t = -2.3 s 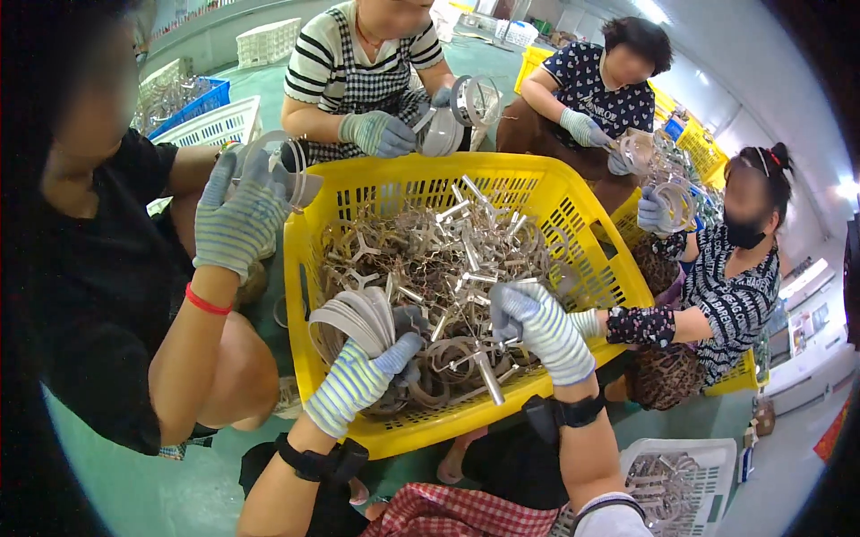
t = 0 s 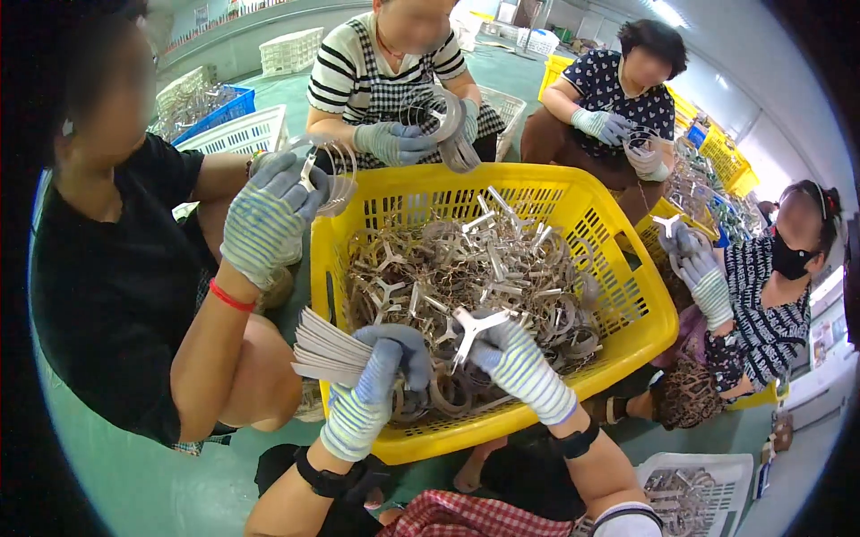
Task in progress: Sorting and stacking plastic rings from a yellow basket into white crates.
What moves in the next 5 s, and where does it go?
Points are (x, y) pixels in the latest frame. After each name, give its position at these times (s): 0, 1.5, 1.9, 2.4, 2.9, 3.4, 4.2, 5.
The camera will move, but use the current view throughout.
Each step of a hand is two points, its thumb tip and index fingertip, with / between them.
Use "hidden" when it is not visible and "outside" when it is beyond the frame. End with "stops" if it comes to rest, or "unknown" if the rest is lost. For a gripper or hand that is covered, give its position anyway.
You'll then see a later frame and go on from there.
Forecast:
stack of grey plastic rings: (336, 352) (411, 349) (436, 367) (430, 356) (369, 358) (338, 326) (311, 312) (342, 325)
three-pronged metal ring holder: (473, 329) (533, 344) (513, 358) (513, 354) (535, 359) (498, 360) (509, 337) (522, 331)
grey plastic ring: hidden hidden hidden hidden (488, 352) (407, 295) (381, 305) (448, 306)
left hand: (394, 343)/(418, 345) (456, 387)/(472, 396) (477, 416)/(482, 436) (475, 413)/(481, 420) (446, 390)/(456, 370) (394, 326)/(401, 324) (361, 317)/(373, 312) (415, 374)/(418, 329)
right hand: (463, 344)/(457, 321) (499, 355)/(490, 351) (482, 370)/(465, 369) (483, 367)/(471, 361) (541, 318)/(513, 323) (489, 381)/(483, 347) (510, 358)/(510, 327) (523, 338)/(526, 315)

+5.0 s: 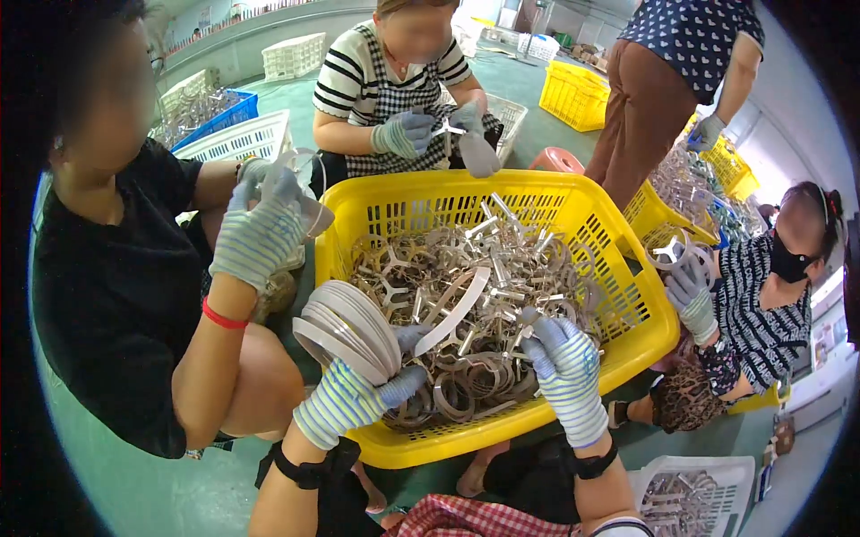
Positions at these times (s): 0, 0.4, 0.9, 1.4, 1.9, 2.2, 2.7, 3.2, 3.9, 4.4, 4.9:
stack of grey plastic rings: (348, 330) (366, 347) (346, 348) (337, 347) (321, 379) (337, 342) (325, 351) (405, 356) (343, 373) (314, 321) (300, 331)
three-pronged metal ring holder: (524, 336) (504, 341) (479, 359) (465, 355) (458, 358) (478, 346) (465, 352) (493, 372) (525, 345) (504, 353) (481, 359)
grey plastic ring: (451, 311) (464, 306) (460, 311) (458, 318) (445, 335) (464, 313) (455, 328) (519, 343) (549, 317) (493, 344) (466, 358)
grey plastic ring: hidden hidden hidden hidden hidden hidden hidden hidden (472, 340) (399, 297) (408, 320)
left hand: (420, 378)/(422, 334) (445, 397)/(446, 335) (423, 368)/(424, 325) (430, 376)/(400, 305) (415, 385)/(402, 345) (421, 358)/(389, 296) (426, 373)/(410, 329) (447, 392)/(455, 416) (435, 382)/(443, 346) (371, 316)/(379, 319) (373, 329)/(383, 326)
right hand: (525, 343)/(527, 320) (511, 348)/(517, 322) (497, 357)/(475, 377) (491, 357)/(459, 372) (455, 368)/(446, 357) (496, 356)/(464, 368) (486, 355)/(451, 376) (472, 369)/(460, 357) (531, 330)/(511, 333) (494, 369)/(493, 340) (486, 380)/(484, 350)

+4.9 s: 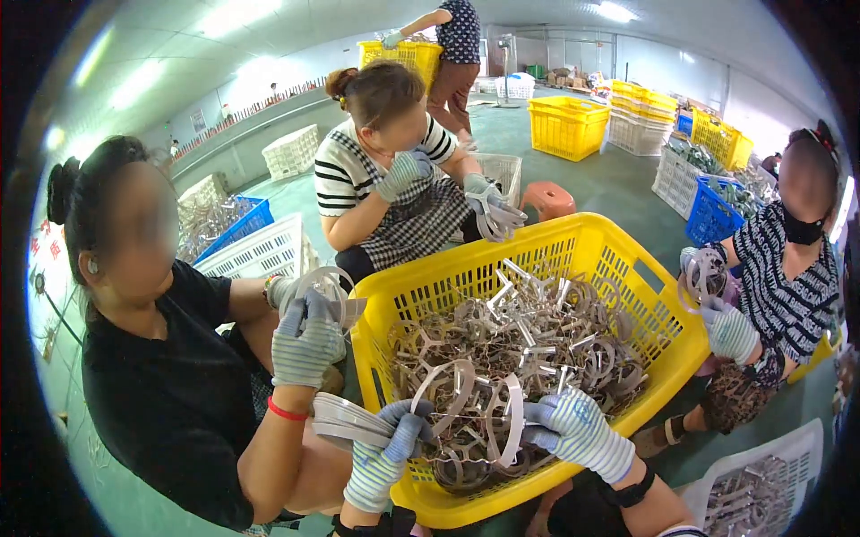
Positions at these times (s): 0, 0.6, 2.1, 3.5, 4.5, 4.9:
stack of grey plastic rings: (352, 422) (359, 427) (371, 452) (378, 455) (352, 433) (356, 434)
three-pronged metal ring holder: (517, 419) (529, 410) (517, 407) (574, 397) (532, 421) (517, 417)
grey plastic ring: (504, 420) (517, 407) (508, 402) (595, 379) (517, 415) (505, 412)
grey plastic ring: (443, 399) (457, 398) (481, 376) (608, 357) (484, 406) (474, 405)
grey plastic ring: hidden hidden hidden (501, 408) (425, 384) (443, 387)
left hand: (414, 412)/(424, 407) (439, 437)/(438, 419) (441, 421)/(412, 382) (446, 425)/(450, 402) (395, 406)/(403, 398) (416, 415)/(421, 407)
right hand: (525, 436)/(520, 410) (537, 423)/(530, 398) (525, 413)/(514, 416) (547, 394)/(531, 399) (523, 437)/(516, 403) (523, 432)/(521, 405)

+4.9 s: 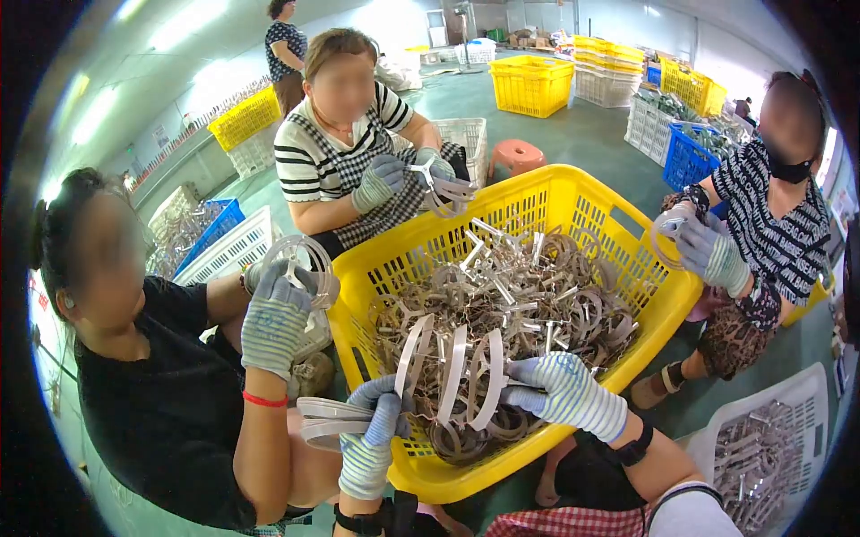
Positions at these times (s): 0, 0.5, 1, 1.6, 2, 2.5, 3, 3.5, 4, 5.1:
stack of grey plastic rings: (333, 420) (336, 422) (325, 416) (329, 427) (334, 437) (341, 445) (341, 438) (330, 430) (343, 420) hidden
three-pronged metal ring holder: (500, 383) (508, 375) (511, 368) (504, 374) (513, 368) (514, 366) (509, 363) (505, 372) (499, 340) hidden
grey plastic ring: (486, 379) (495, 372) (499, 368) (490, 372) (499, 365) (502, 365) (498, 357) (490, 367) hidden hidden
grey plastic ring: (453, 375) (460, 368) (461, 372) (455, 373) (465, 362) (468, 361) (469, 347) (457, 364) hidden hidden
grey plastic ring: (415, 360) (387, 353) (396, 359) (418, 370) (425, 360) (433, 359) (442, 336) (429, 357) hidden hidden
left hand: (391, 393)/(397, 383) (404, 400)/(400, 391) (371, 397)/(380, 389) (408, 414)/(405, 395) (417, 411)/(405, 397) (427, 418)/(417, 393) (416, 403)/(404, 372) (391, 396)/(390, 370) (400, 383)/(400, 358) (366, 382)/(372, 354)
right hand: (507, 398)/(503, 369) (515, 393)/(508, 365) (515, 389)/(509, 357) (515, 387)/(508, 359) (522, 385)/(516, 360) (521, 383)/(512, 361) (524, 370)/(514, 377) (515, 380)/(508, 367) (524, 371)/(509, 343) (788, 480)/(783, 480)

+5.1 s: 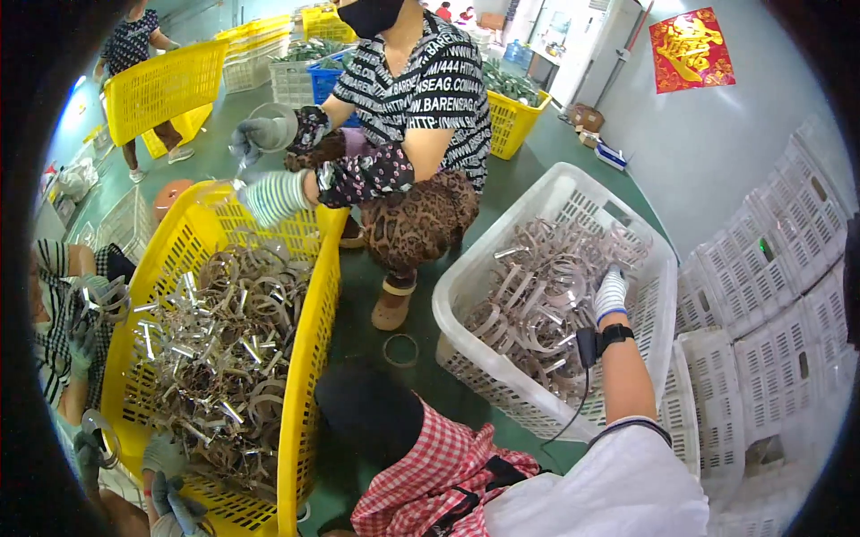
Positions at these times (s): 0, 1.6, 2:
stack of grey plastic rings: hidden outside (187, 527)
left hand: (171, 518)/(154, 495) (167, 493)/(163, 476) (184, 478)/(179, 460)
right hand: (594, 265)/(588, 268) (504, 248)/(499, 231) (218, 400)/(202, 393)

